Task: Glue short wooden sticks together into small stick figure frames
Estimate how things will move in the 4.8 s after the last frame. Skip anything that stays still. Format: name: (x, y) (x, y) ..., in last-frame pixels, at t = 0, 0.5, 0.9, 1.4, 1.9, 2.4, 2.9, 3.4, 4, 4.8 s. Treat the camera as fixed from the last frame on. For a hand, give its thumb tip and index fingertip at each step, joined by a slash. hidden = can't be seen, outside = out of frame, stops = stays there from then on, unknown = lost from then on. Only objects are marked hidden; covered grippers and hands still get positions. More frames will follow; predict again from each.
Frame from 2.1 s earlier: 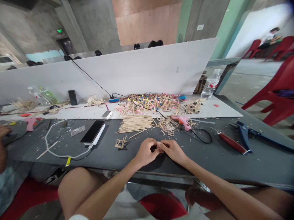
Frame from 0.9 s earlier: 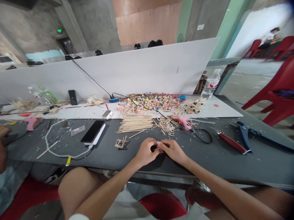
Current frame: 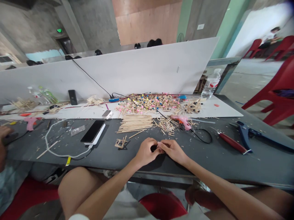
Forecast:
left hand: (162, 148)/(161, 148) (163, 149)/(161, 149) (162, 150)/(162, 141) (161, 149)/(164, 142) stops

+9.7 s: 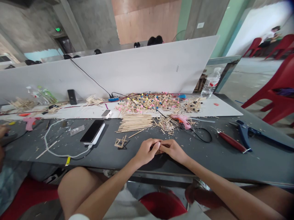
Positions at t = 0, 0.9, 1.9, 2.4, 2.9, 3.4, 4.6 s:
left hand: (160, 143)/(164, 141) (160, 143)/(164, 141) (159, 142)/(163, 141) (154, 139)/(157, 140) (154, 147)/(155, 147) (157, 153)/(155, 152) (155, 149)/(157, 151)
right hand: (157, 145)/(158, 153) (157, 145)/(159, 153) (157, 145)/(159, 152) (160, 141)/(159, 149) (166, 143)/(168, 147) (164, 153)/(162, 148) (165, 151)/(165, 151)

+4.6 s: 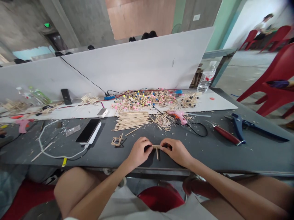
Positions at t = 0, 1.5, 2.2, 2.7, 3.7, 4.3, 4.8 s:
right hand: (161, 147)/(161, 148) (171, 132)/(176, 140) (158, 147)/(157, 144) (155, 142)/(154, 145) (153, 141)/(155, 148) stops

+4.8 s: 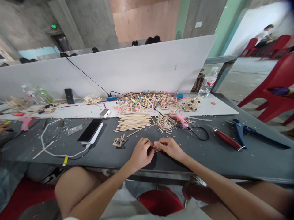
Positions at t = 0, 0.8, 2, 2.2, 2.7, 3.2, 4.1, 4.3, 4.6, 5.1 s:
right hand: (155, 143)/(156, 150) (155, 143)/(156, 150) (155, 143)/(156, 150) (155, 143)/(156, 150) (155, 143)/(155, 149) (155, 143)/(157, 150) (156, 141)/(157, 149) (157, 143)/(155, 146) (160, 149)/(156, 147) (160, 148)/(156, 147)

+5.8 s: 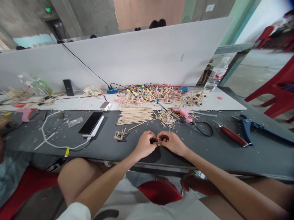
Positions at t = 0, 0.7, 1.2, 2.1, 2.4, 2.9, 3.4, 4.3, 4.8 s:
left hand: (157, 143)/(158, 143) (157, 143)/(158, 143) (156, 143)/(158, 143) (156, 142)/(158, 143) (155, 142)/(158, 143) (159, 133)/(154, 144) (158, 145)/(159, 143) stops
right hand: (162, 143)/(158, 142) (161, 143)/(158, 141) (160, 144)/(158, 141) (160, 143)/(158, 140) (161, 142)/(158, 140) (162, 142)/(159, 140) (160, 140)/(158, 139) (161, 135)/(159, 139) (161, 139)/(162, 141)

